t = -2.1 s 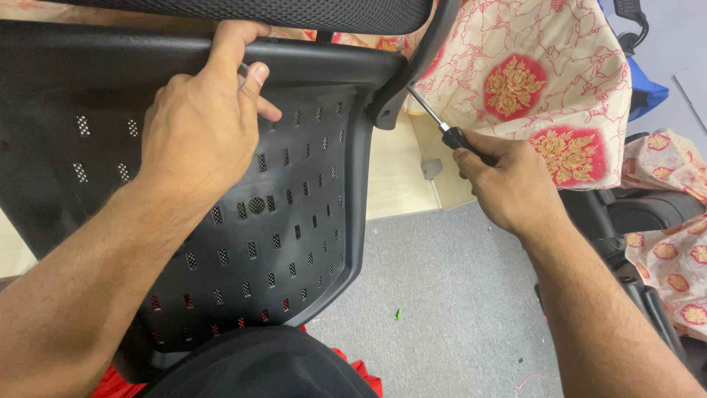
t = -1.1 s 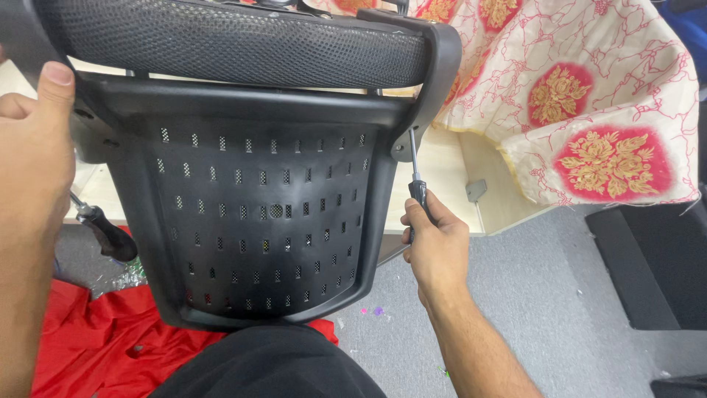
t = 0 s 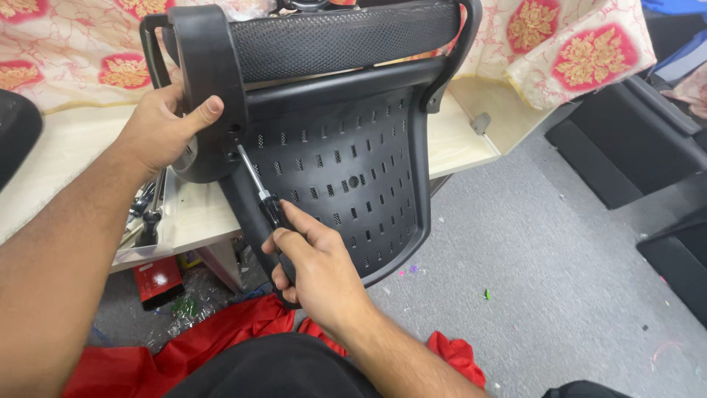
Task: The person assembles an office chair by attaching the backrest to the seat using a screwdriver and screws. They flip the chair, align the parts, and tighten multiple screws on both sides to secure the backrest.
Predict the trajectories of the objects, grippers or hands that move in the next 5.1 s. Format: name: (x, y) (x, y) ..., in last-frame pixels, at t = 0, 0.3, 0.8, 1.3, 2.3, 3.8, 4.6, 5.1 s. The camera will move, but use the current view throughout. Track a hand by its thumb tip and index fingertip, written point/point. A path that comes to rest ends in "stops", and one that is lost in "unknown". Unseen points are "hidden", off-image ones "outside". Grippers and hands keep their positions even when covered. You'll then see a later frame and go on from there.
black-handled screwdriver: (271, 207) (253, 202) (247, 195) (239, 84) (227, 51) (277, 137) (269, 106) (275, 116)
left hand: (222, 103)/(218, 99) (217, 103)/(213, 101) (214, 101)/(211, 95) (130, 43)/(159, 71) (231, 99)/(226, 78) (222, 67)/(222, 76) (217, 60)/(215, 78) (225, 63)/(218, 84)
right hand: (279, 236)/(282, 200) (257, 231)/(263, 193) (246, 222)/(250, 194) (230, 129)/(261, 60) (230, 88)/(239, 24) (289, 135)/(287, 131) (292, 117)/(277, 98) (316, 139)/(306, 118)

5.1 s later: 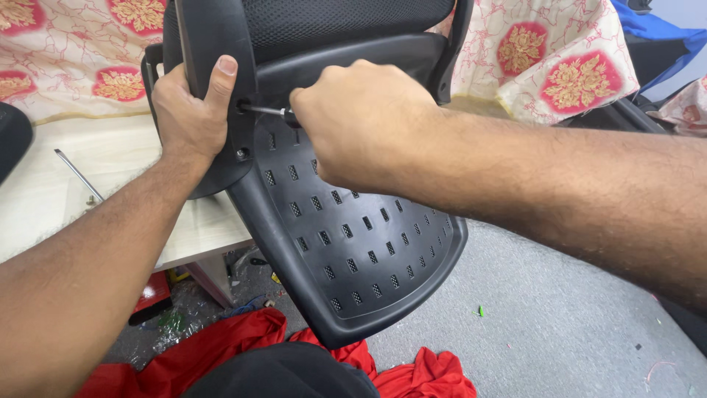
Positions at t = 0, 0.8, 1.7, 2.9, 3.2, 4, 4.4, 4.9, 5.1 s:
black-handled screwdriver: (289, 115) (300, 122) (298, 114) (300, 111) (295, 110) (287, 107) (290, 98) (277, 103) (286, 102)
left hand: (230, 61)/(219, 88) (229, 65)/(222, 82) (230, 65)/(222, 83) (232, 63)/(224, 83) (200, 79)/(205, 102) (261, 88)/(287, 94) (255, 87)/(281, 94) (253, 88)/(276, 92) (249, 90)/(274, 89)
right hand: (337, 139)/(323, 119) (326, 146)/(309, 104) (328, 131)/(301, 101) (332, 125)/(312, 98) (343, 121)/(318, 100) (312, 135)/(310, 76) (308, 135)/(290, 57) (304, 126)/(307, 70) (315, 122)/(312, 90)

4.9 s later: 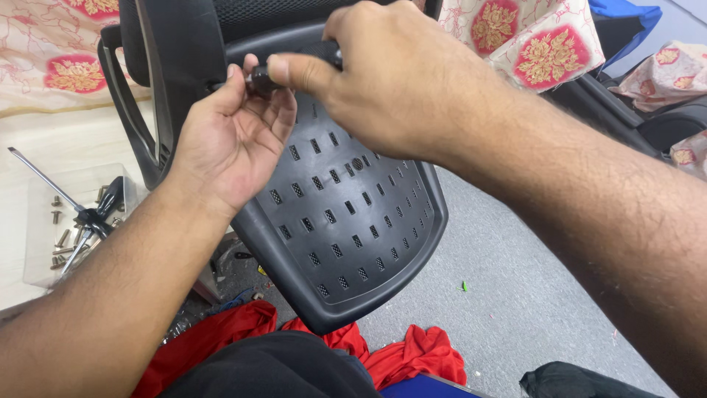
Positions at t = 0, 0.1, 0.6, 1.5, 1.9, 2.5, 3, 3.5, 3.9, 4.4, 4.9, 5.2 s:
black-handled screwdriver: (261, 78) (270, 77) (265, 82) (275, 80) (278, 77) (275, 84) (266, 76) (275, 70) (267, 69) stops
left hand: (233, 64)/(258, 67) (229, 66)/(256, 64) (221, 68)/(243, 66) (229, 69)/(256, 70) (222, 67)/(247, 63) (223, 73)/(243, 66) (216, 69)/(242, 56) (218, 70)/(242, 57) (210, 65)/(239, 49) (207, 65)/(238, 47) (201, 71)/(235, 52) (213, 70)/(246, 60)
right hand: (292, 101)/(293, 41) (304, 97)/(299, 62) (319, 109)/(309, 74) (290, 90)/(311, 49) (294, 114)/(284, 44) (297, 96)/(292, 62) (295, 80)/(277, 61) (294, 78)/(289, 50) (292, 84)/(302, 48) (289, 97)/(291, 59) (284, 81)/(276, 41) (288, 66)/(287, 33)

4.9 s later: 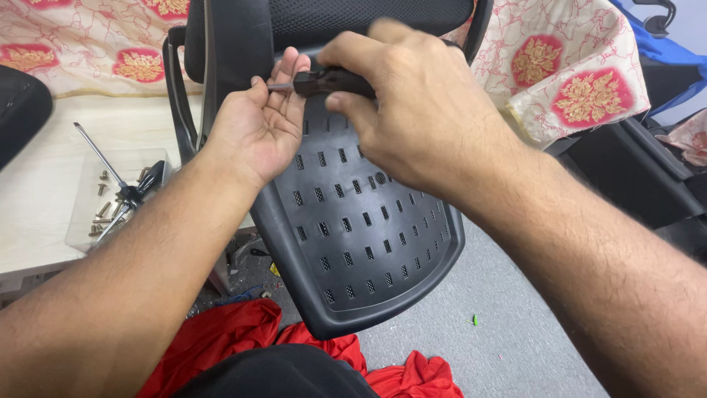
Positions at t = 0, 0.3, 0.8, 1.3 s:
left hand: (250, 81)/(282, 67) (260, 81)/(290, 75) (265, 75)/(286, 83) (273, 73)/(290, 86)
right hand: (327, 97)/(326, 61) (332, 84)/(335, 55) (326, 87)/(314, 14) (326, 100)/(296, 49)

